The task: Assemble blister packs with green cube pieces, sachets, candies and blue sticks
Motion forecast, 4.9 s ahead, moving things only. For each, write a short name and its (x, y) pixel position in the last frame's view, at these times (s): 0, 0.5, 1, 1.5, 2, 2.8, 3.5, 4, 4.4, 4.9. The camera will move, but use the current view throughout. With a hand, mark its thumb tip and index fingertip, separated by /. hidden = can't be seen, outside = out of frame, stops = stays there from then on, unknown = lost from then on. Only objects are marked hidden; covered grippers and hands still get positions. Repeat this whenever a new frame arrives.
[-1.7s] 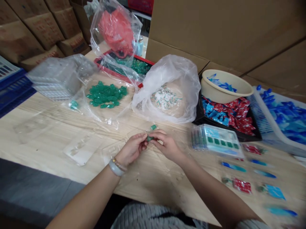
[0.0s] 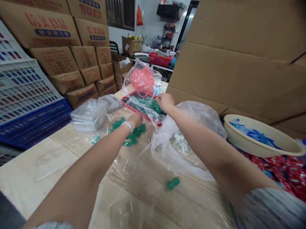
right hand: (158, 100)/(156, 100) (144, 124)/(142, 122) (139, 135)/(142, 134) (141, 145)/(144, 144) (169, 199)/(162, 188) (172, 196)/(168, 192) (169, 191)/(163, 187) (167, 193)/(167, 192) (168, 194)/(165, 193) (169, 196)/(165, 194)

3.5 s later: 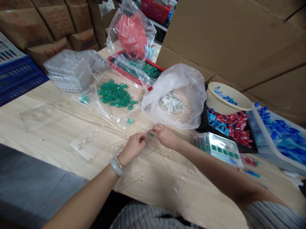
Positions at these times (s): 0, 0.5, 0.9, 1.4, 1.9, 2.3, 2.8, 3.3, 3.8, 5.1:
green cube piece: hidden hidden (143, 141) (144, 141) (143, 142) (143, 139) (151, 153) (158, 156) (157, 154) (153, 136)
left hand: (144, 141)/(149, 138) (143, 142)/(148, 139) (141, 142)/(148, 139) (140, 142)/(148, 139) (140, 142)/(147, 139) (142, 139)/(143, 135) (152, 150)/(152, 147) (156, 151)/(153, 154) (155, 151)/(152, 154) (135, 134)/(132, 136)
right hand: (154, 135)/(150, 134) (152, 137)/(152, 137) (153, 137)/(150, 137) (153, 138)/(151, 137) (153, 137)/(152, 134) (152, 138)/(147, 133) (153, 153)/(151, 157) (159, 155)/(156, 154) (155, 155)/(159, 155) (155, 138)/(153, 138)

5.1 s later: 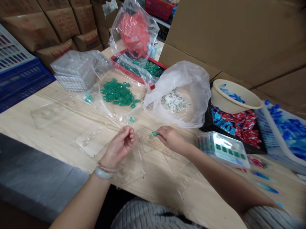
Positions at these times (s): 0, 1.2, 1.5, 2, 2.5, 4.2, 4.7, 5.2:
green cube piece: (132, 119) (132, 119) (132, 119) (132, 119) (132, 119) (132, 119) (134, 118) (141, 136)
left hand: (136, 131)/(134, 133) (147, 136)/(148, 135) (148, 136)/(147, 137) (150, 151)/(149, 153) (144, 154)/(144, 156) (137, 53)/(143, 66) (130, 106)/(132, 105) (134, 107)/(135, 107)
right hand: (156, 135)/(155, 136) (151, 137)/(149, 135) (151, 137)/(148, 135) (152, 138)/(149, 135) (153, 154)/(150, 153) unknown

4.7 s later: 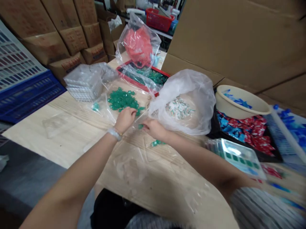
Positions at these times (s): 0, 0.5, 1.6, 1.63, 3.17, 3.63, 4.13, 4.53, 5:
green cube piece: (141, 127) (147, 145) (158, 144) (159, 145) (151, 146) stops
left hand: (136, 115)/(138, 114) (140, 115)/(141, 114) (158, 147)/(158, 144) (158, 148)/(157, 145) (167, 160)/(166, 149) (169, 159)/(169, 147) (242, 80)/(215, 97) (167, 81)/(157, 90) (144, 112)/(144, 112)
right hand: (144, 130)/(143, 130) (151, 146)/(151, 145) (164, 145)/(161, 144) (165, 145)/(162, 144) (161, 137)/(160, 139) (161, 121)/(161, 123) unknown

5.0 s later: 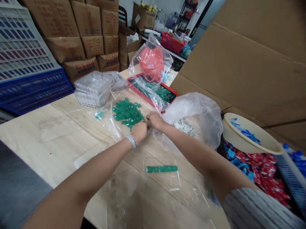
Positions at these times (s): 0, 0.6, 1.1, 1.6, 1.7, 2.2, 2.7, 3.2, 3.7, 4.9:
green cube piece: hidden (151, 117) (152, 139) (150, 182) (154, 207) outside outside outside stops
green cube piece: hidden hidden hidden hidden hidden hidden (186, 226) outside outside (193, 219)
left hand: (148, 128)/(148, 128) (141, 120)/(144, 121) (145, 137)/(146, 135) (154, 187)/(153, 182) (157, 210)/(158, 207) outside outside outside outside outside
right hand: (149, 121)/(148, 120) (152, 122)/(147, 117) (153, 141)/(151, 135) (152, 183)/(153, 183) (160, 217)/(157, 214) outside outside outside outside outside

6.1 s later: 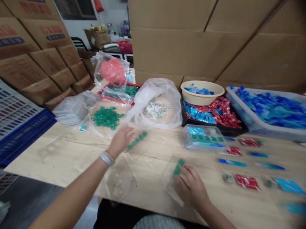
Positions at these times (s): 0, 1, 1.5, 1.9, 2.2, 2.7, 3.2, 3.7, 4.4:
green cube piece: hidden (123, 122) (163, 156) (173, 178) (175, 179) (172, 180) (170, 182) (168, 183) (168, 183)
green cube piece: hidden (116, 122) (157, 151) (169, 170) (170, 171) (172, 171) (175, 180) hidden hidden
left hand: (134, 134)/(136, 130) (122, 122)/(120, 123) (163, 156)/(161, 153) (170, 168)/(169, 172) (175, 175)/(173, 175) (174, 177)/(176, 171) (173, 181)/(172, 183) (163, 189)/(170, 185) (107, 126)/(109, 123)
right hand: (180, 175)/(177, 165) (123, 124)/(122, 122) (163, 157)/(161, 155) (178, 185)/(174, 182) (175, 184)/(172, 177) (176, 180)/(173, 178) (178, 185)/(175, 182) (169, 197)/(160, 191) (120, 126)/(119, 127)

